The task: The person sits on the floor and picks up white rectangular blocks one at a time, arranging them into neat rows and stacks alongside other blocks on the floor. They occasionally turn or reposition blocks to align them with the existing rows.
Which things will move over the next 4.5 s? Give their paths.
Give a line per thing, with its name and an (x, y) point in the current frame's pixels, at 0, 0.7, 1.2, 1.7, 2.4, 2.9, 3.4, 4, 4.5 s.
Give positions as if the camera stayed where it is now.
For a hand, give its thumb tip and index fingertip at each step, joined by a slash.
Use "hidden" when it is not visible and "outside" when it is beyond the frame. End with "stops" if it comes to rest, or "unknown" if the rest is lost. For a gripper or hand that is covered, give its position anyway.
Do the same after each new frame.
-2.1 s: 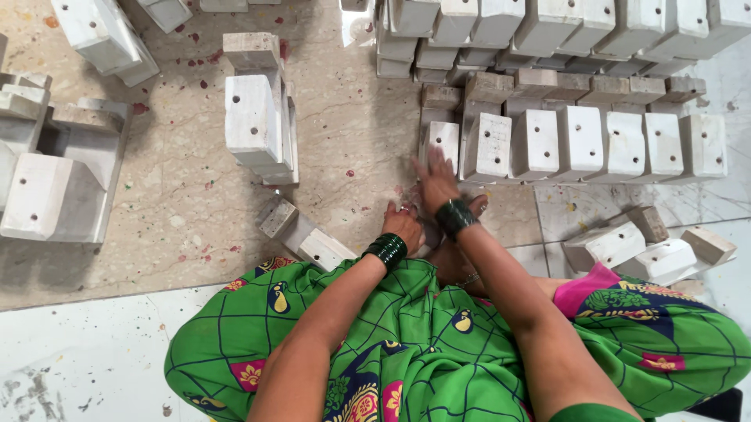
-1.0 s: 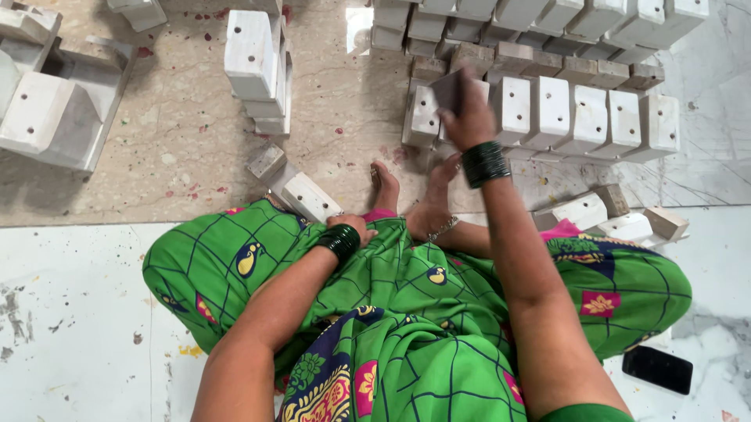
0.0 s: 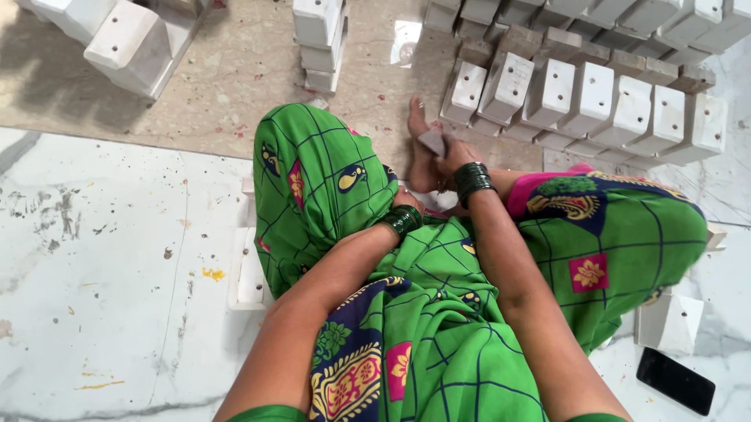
dark sandpaper piece: (432, 142) (376, 171) (402, 172) (451, 165) (336, 107) (347, 122) (358, 135) stops
white two-hole block with tan end: (317, 12) (317, 12) (317, 12) (317, 12) (317, 12) (317, 12) (324, 12) (314, 9) (303, 25)
left hand: (424, 208)/(416, 207) (425, 213)/(420, 198) (423, 211)/(417, 190) (441, 181)/(432, 163) (341, 101)/(335, 86) (338, 107)/(298, 66) (341, 68)/(291, 27) (335, 57)/(273, 26) (310, 73)/(279, 75)
right hand: (431, 158)/(438, 134) (378, 177)/(376, 168) (404, 179)/(402, 170) (451, 174)/(451, 162) (325, 129)/(329, 106) (357, 122)/(369, 97) (337, 64)/(344, 47) (367, 107)/(368, 101) (367, 97)/(366, 92)

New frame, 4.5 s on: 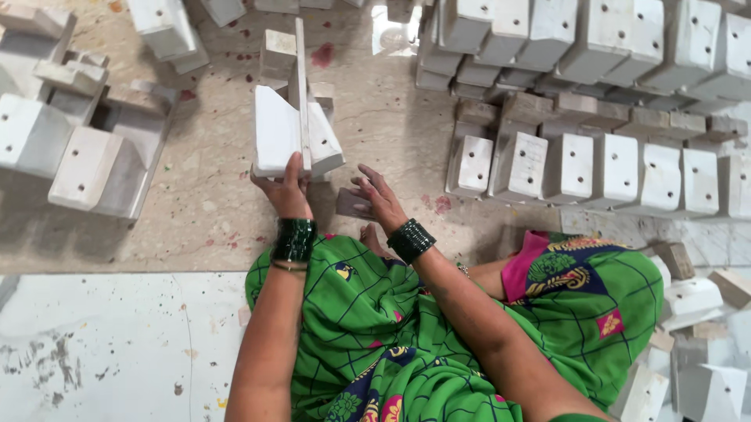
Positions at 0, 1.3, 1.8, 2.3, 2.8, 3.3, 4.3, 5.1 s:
white two-hole block with tan end: (283, 111) (389, 150) (389, 151) (441, 148) (457, 151) (473, 145) (484, 141) (479, 146)
low white two-hole block: (472, 151) (471, 148) (459, 148) hidden hidden hidden (454, 152) (454, 152)
left hand: (298, 161)/(265, 161) (389, 186)/(345, 162) (390, 189)/(347, 165) (440, 203)/(403, 159) (427, 214)/(429, 167) (438, 209)/(438, 174) (430, 217)/(430, 187) (459, 204)/(446, 157)
right hand: (364, 180)/(361, 166) (452, 199)/(453, 148) (445, 188)/(439, 151) (444, 173)/(466, 147) (441, 190)/(462, 154) (460, 173)/(477, 141) (464, 168)/(482, 134) (457, 187)/(465, 150)

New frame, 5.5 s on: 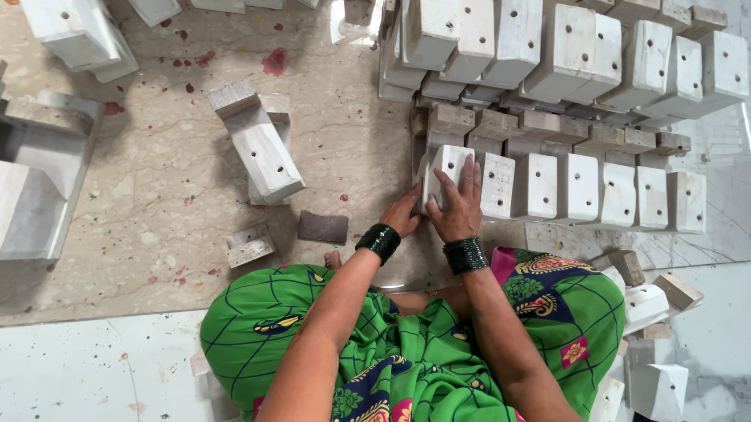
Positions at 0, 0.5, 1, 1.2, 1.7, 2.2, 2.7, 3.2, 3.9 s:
white two-hole block with gray base: (257, 144) (257, 144) (257, 144) (257, 144) (257, 144) (260, 145) (291, 143) (371, 167) (371, 182)
small white two-hole block: (268, 175) (268, 175) (268, 175) (268, 175) (266, 171) (264, 166) (262, 162) (272, 146) (273, 143)
left hand: (421, 216)/(425, 174) (420, 212)/(421, 170) (422, 211)/(418, 170) (407, 188)/(402, 166) (400, 202)/(402, 208) (251, 172)/(230, 152) (251, 151)/(235, 138) (302, 182)/(252, 152) (294, 175)/(254, 161)
right hand: (432, 199)/(436, 170) (433, 199)/(439, 169) (432, 193)/(437, 159) (429, 191)/(436, 155) (391, 211)/(395, 175) (273, 193)/(268, 135) (296, 172)/(318, 118) (362, 205)/(392, 162) (388, 200)/(398, 158)

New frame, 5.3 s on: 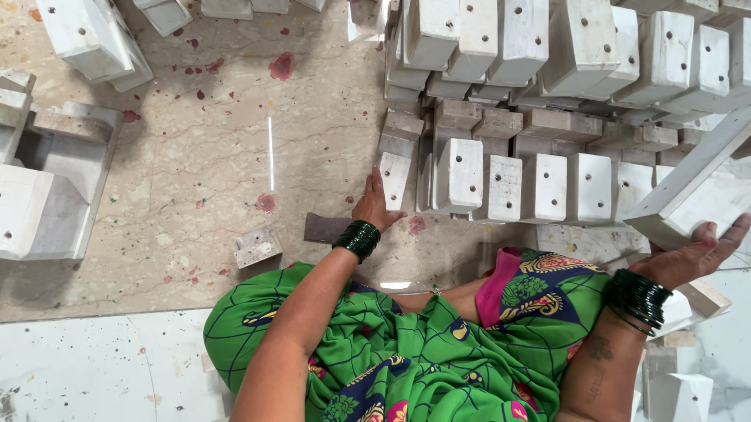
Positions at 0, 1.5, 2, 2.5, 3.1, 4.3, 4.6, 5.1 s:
dark sandpaper piece: (327, 230) (327, 230) (314, 223) (320, 227) stops
white two-hole block with gray base: (699, 188) (650, 167) (634, 171) (617, 174) hidden (611, 195) (611, 195) hidden
left hand: (405, 217)/(372, 164) (393, 200)/(376, 171) (357, 196)/(354, 181) (442, 278)/(454, 253) (256, 282)/(246, 266) (287, 339)/(266, 319) (210, 315)/(218, 307) (221, 260)/(205, 235)
right hand: (705, 241)/(745, 225) (622, 191)/(661, 176) unknown

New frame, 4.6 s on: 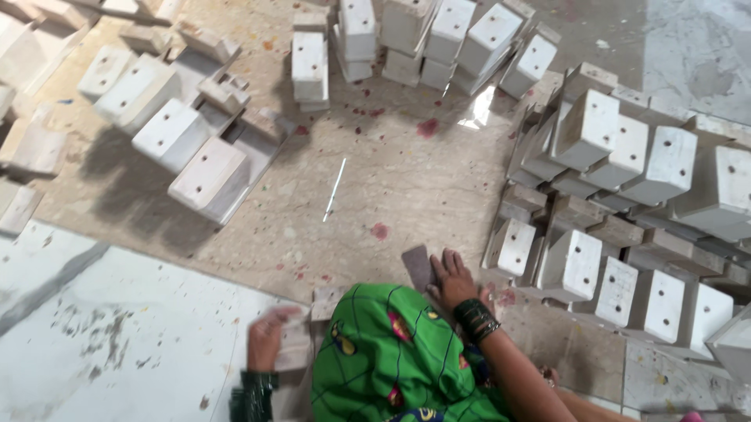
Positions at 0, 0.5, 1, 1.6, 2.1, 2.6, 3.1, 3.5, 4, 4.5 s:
white two-hole block with brown end: (530, 61) (530, 61) (530, 61) (530, 66) (511, 116) (497, 128) stops
white two-hole block with long base: (492, 35) (492, 35) (492, 35) (492, 35) (492, 35) (492, 35) (500, 47) (503, 54) (501, 72) (492, 73)
left hand: (287, 314)/(294, 310) (312, 269)/(310, 242) (306, 285)/(304, 257) (304, 293)/(302, 265) (310, 283)/(308, 254) (311, 283)/(308, 254) (305, 294)/(302, 268) (303, 300)/(301, 275) (310, 291)/(307, 263) (313, 282)/(310, 254)
right hand: (430, 288)/(434, 255) (424, 271)/(433, 250) (474, 121)/(495, 90) (507, 108)/(505, 94) (486, 160)/(486, 144) (475, 108)/(496, 95) (508, 49)/(524, 41) (496, 75)/(511, 56) (536, 56)/(541, 55) (467, 107)/(490, 79)

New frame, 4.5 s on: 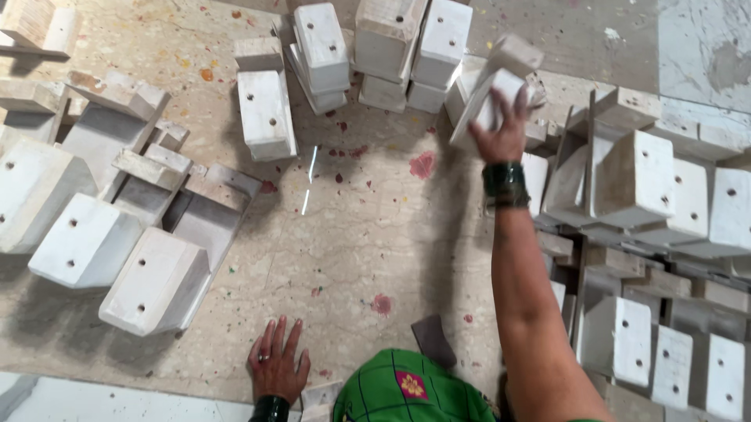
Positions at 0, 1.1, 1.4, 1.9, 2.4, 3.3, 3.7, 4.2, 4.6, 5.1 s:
white two-hole block with brown end: (534, 173) (534, 173) (534, 173) (534, 173) (534, 173) (524, 191) (529, 163) (520, 185) stops
white two-hole block with long base: (498, 94) (355, 285) stops
short white two-hole block: (462, 101) (498, 93) (487, 106) (444, 156) (453, 248) (462, 309) (462, 309) (462, 309) (461, 298) (523, 163)
left hand: (305, 352)/(298, 322) (287, 355)/(274, 329) (287, 352)/(275, 326) (291, 342)/(280, 314) (293, 332)/(283, 305) (291, 335)/(280, 308) (289, 340)/(279, 312) (292, 333)/(281, 305) stops
right hand: (464, 127)/(490, 91) (450, 109)/(461, 78) (453, 130)/(456, 105) (415, 197)/(414, 173) (432, 280)/(430, 276) (477, 218)/(508, 186) (479, 191)/(515, 155) (461, 214)/(492, 177) (434, 322)/(454, 277) (503, 191)/(518, 147)

